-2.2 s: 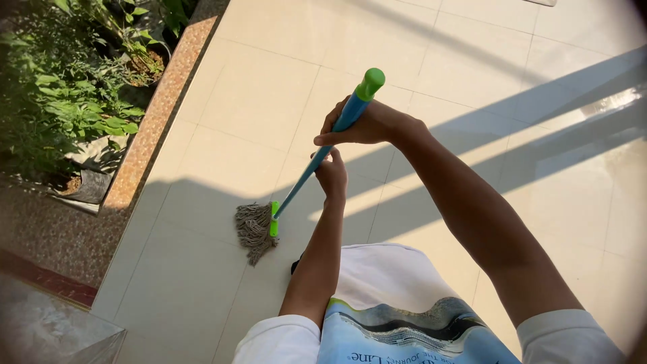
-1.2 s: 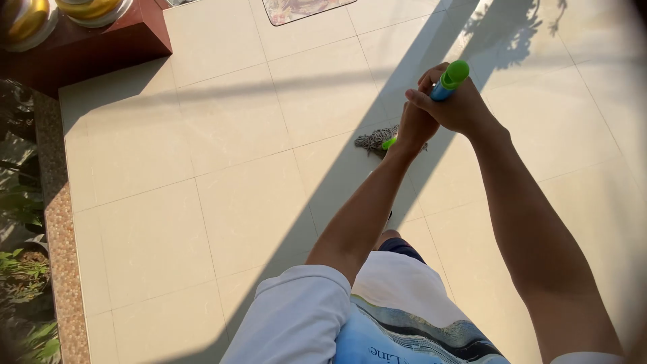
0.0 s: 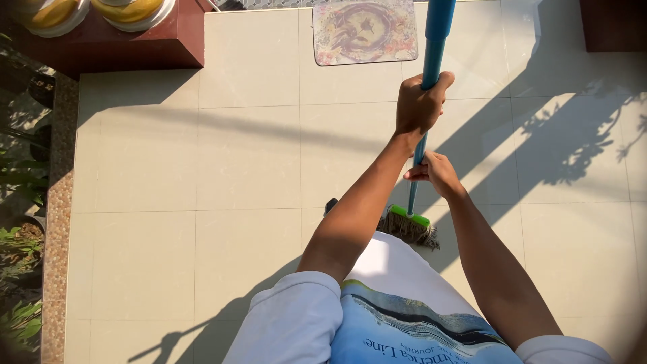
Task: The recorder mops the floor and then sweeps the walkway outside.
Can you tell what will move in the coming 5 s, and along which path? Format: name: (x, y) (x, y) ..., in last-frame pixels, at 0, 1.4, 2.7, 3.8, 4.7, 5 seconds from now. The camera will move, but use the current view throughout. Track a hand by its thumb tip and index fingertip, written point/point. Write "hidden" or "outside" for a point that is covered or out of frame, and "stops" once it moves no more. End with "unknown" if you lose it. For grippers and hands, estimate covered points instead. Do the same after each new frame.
string mop with blue handle and green head: (422, 144) outside outside outside outside outside
left hand: (449, 75)/(437, 102) outside outside outside outside outside
right hand: (429, 155)/(418, 162) outside outside outside outside outside

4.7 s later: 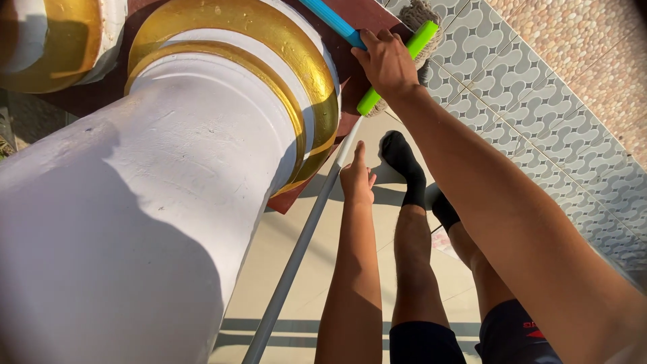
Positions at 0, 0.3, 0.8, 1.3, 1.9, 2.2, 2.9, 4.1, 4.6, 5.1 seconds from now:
string mop with blue handle and green head: (339, 25) (333, 26) (345, 39) (345, 39) (345, 39) (345, 39) hidden hidden hidden hidden
broom with gray handle and black bristles: (321, 200) (321, 197) (353, 217) (525, 278) outside outside outside outside outside outside
left hand: (359, 144)/(360, 164) (342, 157)/(333, 154) (361, 170)/(356, 161) (488, 239)/(490, 223) outside outside outside outside outside outside
right hand: (355, 53)/(364, 40) (361, 61)/(366, 34) (390, 143)/(393, 112) (483, 207)/(453, 215) outside outside outside outside outside outside

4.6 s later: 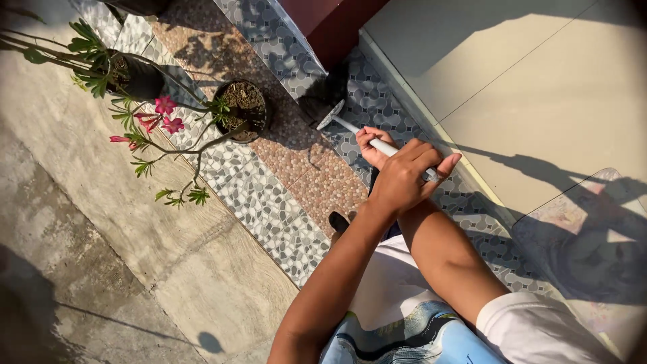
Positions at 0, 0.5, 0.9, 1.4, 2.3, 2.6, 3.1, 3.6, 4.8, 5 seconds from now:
broom with gray handle and black bristles: (369, 139) (371, 178) (393, 217) (383, 214) (381, 190) (433, 272) (396, 222) outside outside (509, 333)
left hand: (454, 164)/(439, 165) (425, 342)/(435, 323) (427, 352)/(416, 342) (435, 327)/(422, 320) (424, 307)/(412, 297) outside/(422, 356) outside/(447, 352) outside outside outside
right hand: (366, 125)/(362, 129) (380, 176)/(375, 176) (400, 208)/(398, 213) (380, 192)/(377, 192) (385, 172)/(383, 174) (433, 254)/(431, 253) (390, 198)/(386, 200) (490, 350)/(484, 350) outside (476, 291)/(470, 290)

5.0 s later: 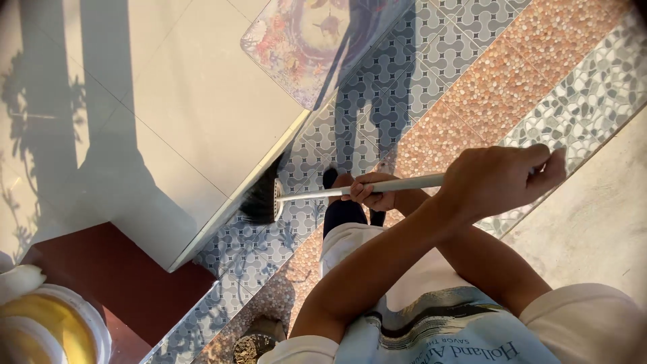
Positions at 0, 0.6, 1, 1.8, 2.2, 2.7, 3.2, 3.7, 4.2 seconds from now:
broom with gray handle and black bristles: (354, 189) (429, 52) (419, 78) outside outside outside outside outside outside
left hand: (563, 164)/(530, 178) (482, 140)/(447, 152) (571, 92)/(528, 95) outside outside outside outside outside outside
right hand: (354, 181)/(351, 190) (429, 79)/(430, 84) (427, 109)/(429, 112) (495, 22)/(491, 26) outside outside outside outside outside

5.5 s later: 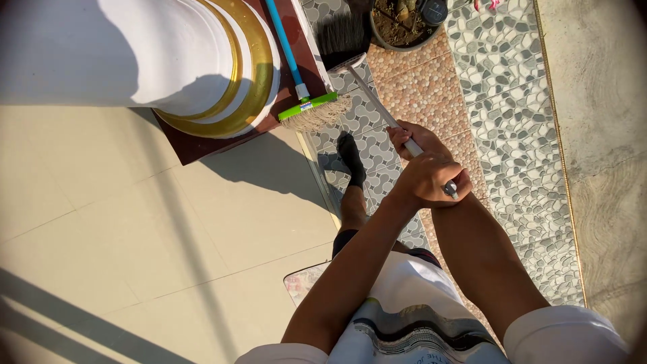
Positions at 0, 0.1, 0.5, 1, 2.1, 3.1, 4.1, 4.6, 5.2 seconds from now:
broom with gray handle and black bristles: (394, 126) (414, 153) (500, 261) (436, 234) (432, 221) (435, 237) (489, 192) (507, 133) (538, 111)
left hand: (467, 180)/(453, 183) (494, 227)/(486, 224) outside (544, 317)/(519, 319) (515, 324)/(497, 325) (535, 302)/(530, 293) (538, 254)/(545, 249) (570, 235)/(569, 221) (593, 204)/(585, 191)
right hand: (399, 118)/(391, 127) (423, 146)/(413, 155) (496, 240)/(495, 248) (432, 215)/(435, 220) (429, 218)/(432, 226) (444, 235)/(433, 236) (463, 195)/(465, 201) (481, 152)/(487, 158) (510, 134)/(510, 139)

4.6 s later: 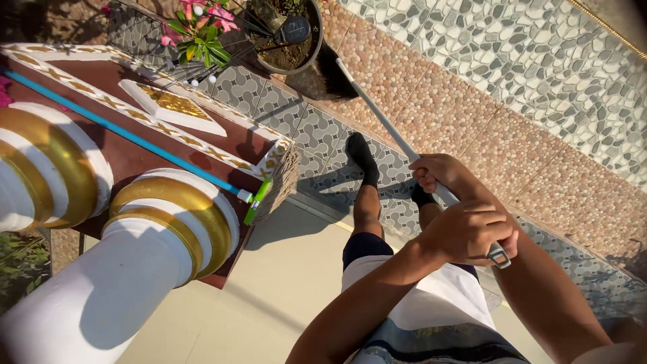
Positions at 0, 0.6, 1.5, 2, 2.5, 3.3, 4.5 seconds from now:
broom with gray handle and black bristles: (412, 155) (424, 117) (469, 157) (488, 181) (600, 189) (618, 191) (645, 251)
left hand: (510, 257)/(501, 244) (508, 223)/(492, 214) (533, 239)/(515, 238) (557, 277)/(555, 276) (637, 291)/(618, 288) outside/(638, 299) outside
right hand: (413, 165)/(420, 169) (427, 132)/(431, 136) (447, 164)/(449, 170) (467, 183)/(465, 186) (556, 190)/(550, 191) (562, 193)/(556, 195) (589, 237)/(583, 228)

